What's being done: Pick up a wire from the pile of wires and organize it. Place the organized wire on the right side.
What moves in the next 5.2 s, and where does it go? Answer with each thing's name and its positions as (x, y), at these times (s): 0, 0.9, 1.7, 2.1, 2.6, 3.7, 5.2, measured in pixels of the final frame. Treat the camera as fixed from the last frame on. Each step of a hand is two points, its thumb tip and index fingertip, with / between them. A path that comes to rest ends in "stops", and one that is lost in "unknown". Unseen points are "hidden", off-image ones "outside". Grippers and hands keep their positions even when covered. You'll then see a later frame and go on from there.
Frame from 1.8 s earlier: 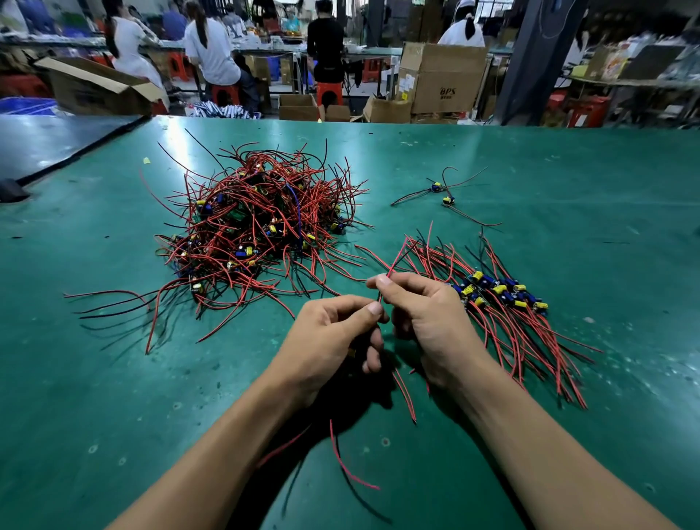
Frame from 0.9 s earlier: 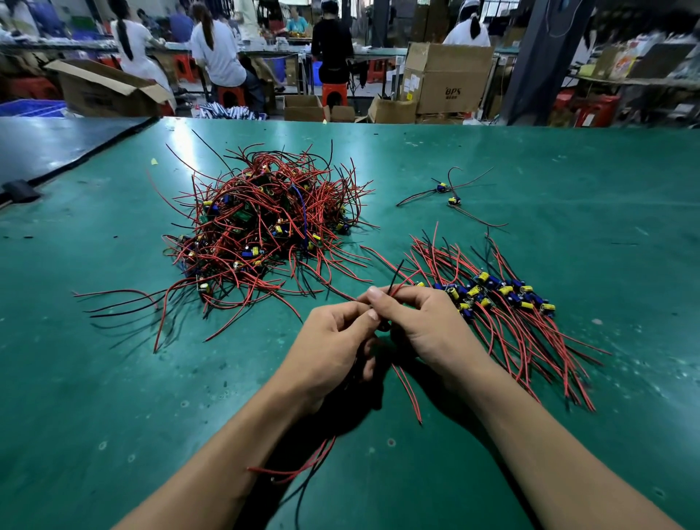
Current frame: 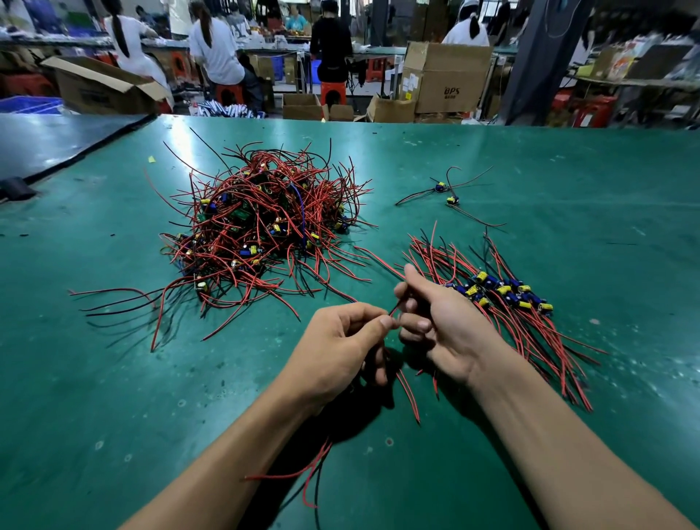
red and black wire with small yellow-blue module: (364, 369) (368, 365) (353, 357) (345, 326) (471, 276) (439, 293) hidden
red and black wire with small yellow-blue module: (398, 373) (398, 373) (398, 373) (398, 373) (398, 373) (333, 307) (368, 320)
left hand: (388, 318)/(396, 331) (394, 318)/(401, 333) (349, 288)/(358, 298) (322, 270)/(331, 275) (386, 327)/(376, 301) (334, 317)/(340, 290) (370, 331)/(374, 284)
right hand: (404, 263)/(396, 294) (403, 256)/(395, 294) (373, 275)/(373, 298) (334, 330)/(352, 320) (441, 263)/(454, 251) (433, 295)/(444, 310) (369, 296)/(363, 301)

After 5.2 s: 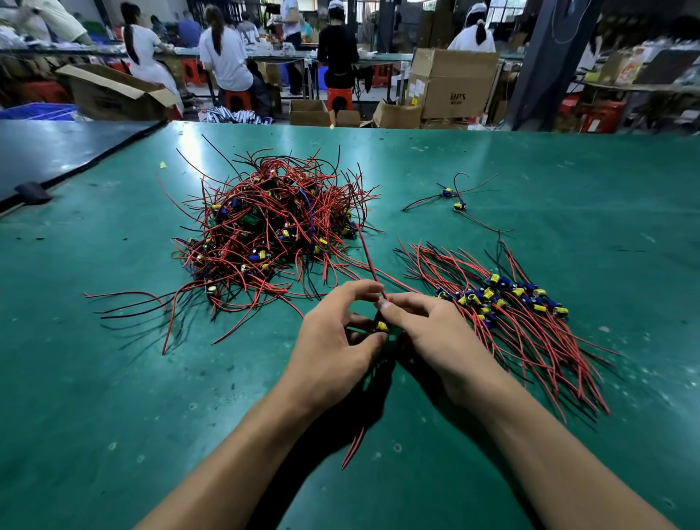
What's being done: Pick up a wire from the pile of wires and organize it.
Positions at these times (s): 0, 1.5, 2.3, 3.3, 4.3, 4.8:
red and black wire with small yellow-blue module: (380, 326) (380, 352) (358, 299) (390, 338) (387, 358) (388, 359)
left hand: (379, 336)/(383, 290) (391, 338)/(394, 344) (342, 278)/(346, 283) (391, 321)/(381, 314) (400, 337)/(396, 343) (396, 335)/(395, 339)
right hand: (377, 301)/(372, 306) (412, 268)/(401, 293) (369, 319)/(374, 324) (388, 290)/(385, 304) (410, 274)/(415, 303) (444, 254)/(423, 282)

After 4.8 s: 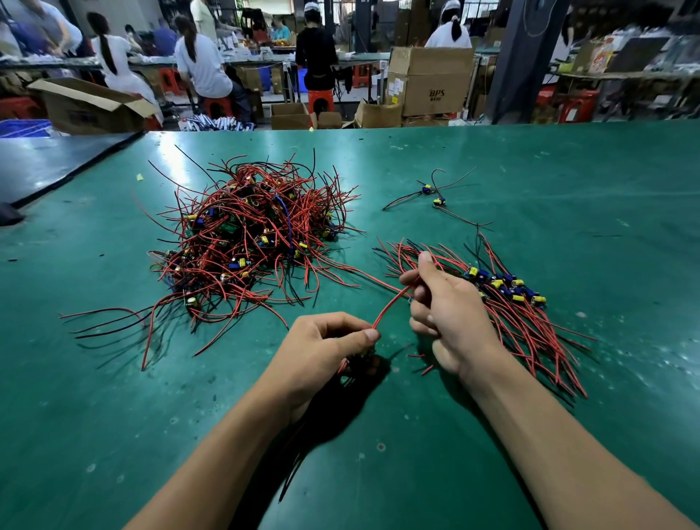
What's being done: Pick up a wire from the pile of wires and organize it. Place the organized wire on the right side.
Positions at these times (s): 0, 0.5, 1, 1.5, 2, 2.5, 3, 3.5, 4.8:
red and black wire with small yellow-blue module: (355, 363) (361, 368) (346, 321) (428, 288) hidden hidden hidden hidden hidden
red and black wire with small yellow-blue module: hidden hidden hidden hidden hidden hidden (294, 280) (309, 292) (350, 346)
left hand: (377, 336)/(376, 340) (385, 347)/(380, 349) (325, 289)/(342, 296) (325, 285)/(360, 297) (330, 291)/(345, 303) (281, 285)/(284, 289) (282, 286)/(284, 289) (307, 307)/(322, 279) (363, 315)/(371, 327)
right hand: (420, 251)/(401, 281) (421, 252)/(412, 283) (353, 293)/(360, 296) (409, 280)/(405, 264) (356, 305)/(357, 299) (274, 255)/(290, 276) (294, 272)/(297, 279) (338, 280)/(327, 312) (354, 307)/(353, 296)

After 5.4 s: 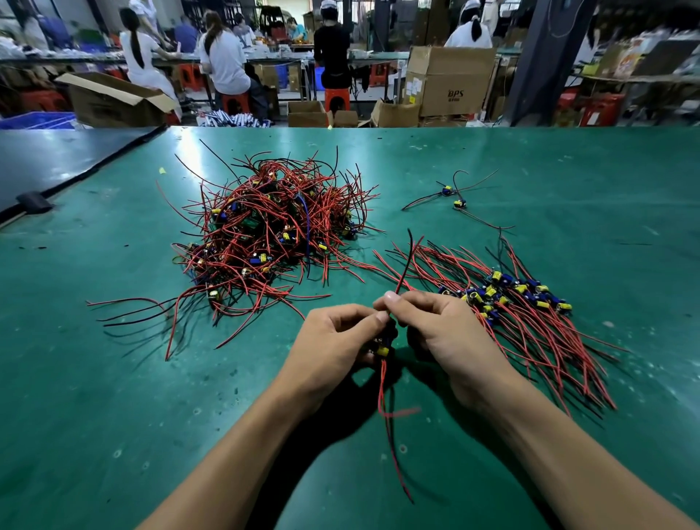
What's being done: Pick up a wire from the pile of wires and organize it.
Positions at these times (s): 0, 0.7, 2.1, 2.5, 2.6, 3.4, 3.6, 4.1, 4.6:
red and black wire with small yellow-blue module: (381, 348) (386, 357) (374, 347) (345, 313) (341, 310) (381, 289) (379, 304) (389, 334) (380, 357)
left hand: (384, 316)/(394, 329) (393, 329)/(400, 339) (376, 315)/(384, 321) (334, 293)/(337, 294) (332, 291)/(329, 290) (372, 297)/(378, 273) (379, 334)/(391, 291) (393, 318)/(396, 317) (398, 344)/(407, 332)
right hand: (382, 298)/(374, 311) (427, 266)/(412, 290) (458, 254)/(413, 273) (356, 344)/(374, 320) (347, 342)/(381, 327) (408, 278)/(401, 298) (405, 286)/(404, 313) (390, 307)/(413, 328) (399, 292)/(405, 317)

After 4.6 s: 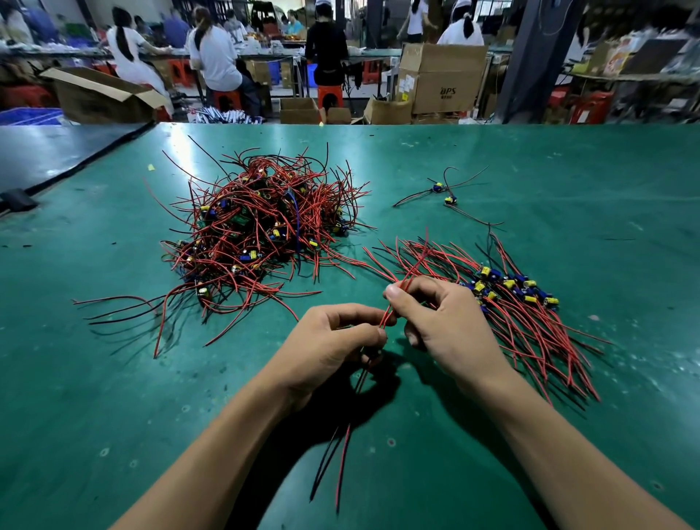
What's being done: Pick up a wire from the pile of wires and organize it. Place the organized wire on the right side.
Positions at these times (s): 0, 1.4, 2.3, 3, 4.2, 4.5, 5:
red and black wire with small yellow-blue module: (369, 352) (362, 366) (353, 360) (366, 360) (441, 295) (441, 295) (437, 302)
left hand: (387, 339)/(396, 327) (385, 324)/(389, 337) (378, 322)/(381, 332) (390, 326)/(398, 336) (312, 265)/(362, 288) (314, 268)/(368, 295) (318, 269)/(369, 299)
right hand: (388, 288)/(394, 312) (375, 295)/(373, 319) (380, 286)/(369, 304) (437, 251)/(418, 274) (440, 298)/(440, 281) (436, 304)/(439, 272) (429, 303)/(442, 271)

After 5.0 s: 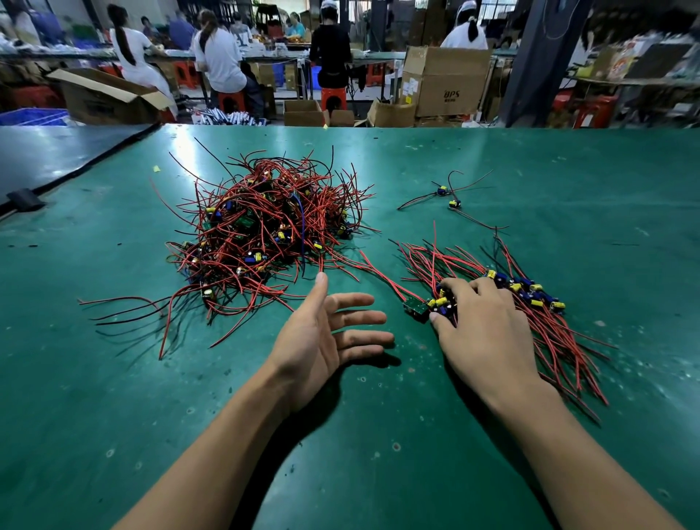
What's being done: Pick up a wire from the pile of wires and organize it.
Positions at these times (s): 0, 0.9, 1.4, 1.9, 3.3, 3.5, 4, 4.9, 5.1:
red and black wire with small yellow-blue module: (317, 246) (317, 246) (311, 262) (358, 319) (373, 312) (383, 306) (361, 324) (372, 340) (372, 350)
left hand: (324, 273)/(374, 303) (322, 287)/(320, 294) (322, 292)/(321, 299) (323, 295)/(323, 295) (361, 305)/(367, 305) (376, 321)/(378, 311) (360, 298)/(361, 306) (377, 319)/(380, 328) (381, 328)/(388, 332)
right hand: (434, 307)/(447, 276) (324, 275)/(328, 268) (321, 270)/(313, 251) (348, 326)/(350, 317) (374, 296)/(373, 289) (387, 287)/(387, 285) (359, 302)/(359, 305) (367, 301)/(373, 297) (365, 302)/(367, 306)

